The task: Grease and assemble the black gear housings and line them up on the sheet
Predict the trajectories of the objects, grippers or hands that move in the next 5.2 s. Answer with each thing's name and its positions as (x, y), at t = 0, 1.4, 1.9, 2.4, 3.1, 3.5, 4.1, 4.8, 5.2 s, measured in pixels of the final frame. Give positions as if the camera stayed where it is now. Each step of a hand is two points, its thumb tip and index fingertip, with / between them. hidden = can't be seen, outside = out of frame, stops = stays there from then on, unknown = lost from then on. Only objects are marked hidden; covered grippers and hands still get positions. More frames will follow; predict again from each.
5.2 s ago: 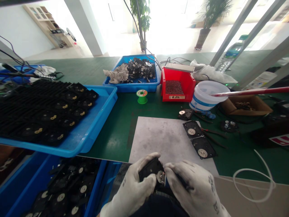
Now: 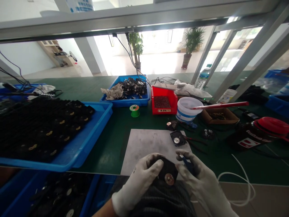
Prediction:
black gear housing with silver disc: (167, 171) (161, 168) (160, 169) (154, 167) (156, 171) (155, 164) (158, 160) (156, 164) (151, 170)
small blue block tool with metal tip: (189, 165) hidden (175, 176) (184, 173) (171, 176) (169, 165) (175, 162) (174, 166) (173, 176)
left hand: (165, 159)/(167, 160) (159, 166)/(160, 157) (156, 168)/(158, 157) (153, 163)/(155, 153) (155, 171)/(158, 163) (156, 165)/(158, 158) (161, 162)/(158, 150) (160, 163)/(156, 151) (155, 170)/(153, 157)

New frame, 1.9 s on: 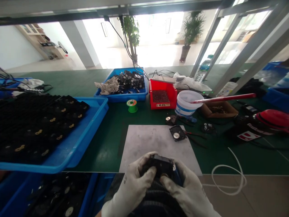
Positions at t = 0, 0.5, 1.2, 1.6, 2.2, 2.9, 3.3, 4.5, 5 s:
black gear housing with silver disc: (161, 167) (154, 165) (156, 169) (155, 162) (158, 158) (156, 162) (151, 169) (151, 176) (152, 182)
small blue block tool with metal tip: (177, 174) (185, 170) (173, 174) (170, 163) (176, 159) (175, 164) (175, 174) (172, 174) (168, 177)
left hand: (157, 166)/(158, 155) (153, 162)/(154, 150) (156, 170)/(159, 161) (156, 163)/(158, 155) (162, 160)/(158, 147) (160, 161)/(156, 148) (155, 168)/(153, 154) (154, 180)/(155, 158) (164, 193)/(160, 167)
right hand: (162, 173)/(161, 163) (167, 169)/(168, 159) (160, 170)/(157, 163) (160, 160)/(157, 158) (165, 157)/(162, 151) (166, 158)/(162, 159) (176, 162)/(169, 158) (160, 173)/(161, 156) (157, 186)/(150, 170)

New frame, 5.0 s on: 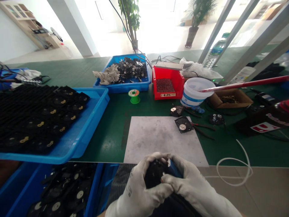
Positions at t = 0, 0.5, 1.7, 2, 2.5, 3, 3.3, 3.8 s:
black gear housing with silver disc: (156, 172) (151, 164) (152, 170) (152, 170) (150, 169) (150, 167) (149, 167) (148, 163)
small blue block tool with metal tip: (173, 169) (178, 162) (172, 172) (171, 171) (171, 170) (170, 168) (169, 167) (169, 164)
left hand: (170, 184)/(165, 159) (154, 166)/(153, 149) (156, 173)/(156, 152) (156, 172)/(156, 152) (155, 171)/(156, 151) (154, 169)/(154, 151) (153, 168)/(153, 151) (151, 165)/(151, 149)
right hand: (162, 177)/(155, 161) (175, 153)/(170, 149) (169, 155)/(163, 155) (167, 156)/(162, 156) (166, 157)/(161, 156) (164, 155)/(160, 155) (162, 157)/(160, 154) (164, 158)/(159, 161)

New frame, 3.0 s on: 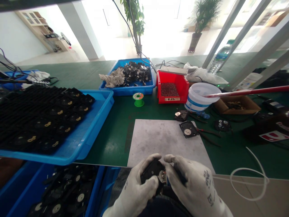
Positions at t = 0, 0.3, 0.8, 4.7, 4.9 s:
small blue block tool with metal tip: (176, 175) (175, 175) (175, 171) (220, 163) (221, 156)
right hand: (171, 162)/(166, 161) (168, 164)/(166, 160) (169, 164)/(164, 167) (203, 154)/(210, 160) (207, 148)/(213, 158)

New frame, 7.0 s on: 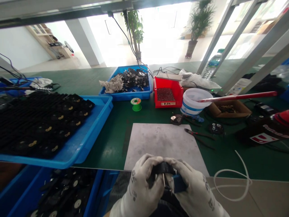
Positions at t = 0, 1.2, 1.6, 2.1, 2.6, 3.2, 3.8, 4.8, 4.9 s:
black gear housing with silver disc: (161, 172) (156, 165) (159, 176) (157, 176) (157, 176) (156, 175) (155, 175) stops
small blue block tool with metal tip: (178, 183) (186, 172) (183, 176) (181, 175) (181, 176) (179, 175) (178, 175) (175, 180) (175, 181)
left hand: (161, 173)/(164, 164) (146, 157)/(155, 150) (162, 183)/(162, 159) (159, 184)/(161, 160) (158, 184)/(160, 161) (158, 183)/(159, 159) (157, 181)/(158, 160) (157, 181)/(159, 158) (156, 179)/(159, 157)
right hand: (171, 175)/(162, 162) (184, 163)/(176, 165) (171, 166)/(170, 174) (168, 166)/(168, 173) (167, 167)/(167, 173) (166, 167)/(166, 173) (164, 167)/(165, 174) (169, 168)/(172, 177) (169, 168)/(172, 177)

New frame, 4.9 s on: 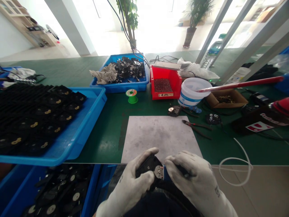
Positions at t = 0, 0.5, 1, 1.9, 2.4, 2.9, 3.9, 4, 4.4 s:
black gear housing with silver disc: (151, 169) (150, 170) (149, 170) (149, 170) (93, 195) (82, 180) (174, 151) (187, 147) (160, 154)
small blue block tool with metal tip: (174, 172) (173, 173) (171, 172) (171, 170) hidden hidden hidden (199, 146) (180, 156)
left hand: (154, 171)/(157, 149) (153, 174)/(156, 152) (153, 173)/(156, 152) (153, 173)/(157, 154) (96, 193)/(104, 175) (89, 173)/(94, 171) (176, 140)/(200, 134) (175, 155)/(199, 149) (159, 155)/(158, 144)

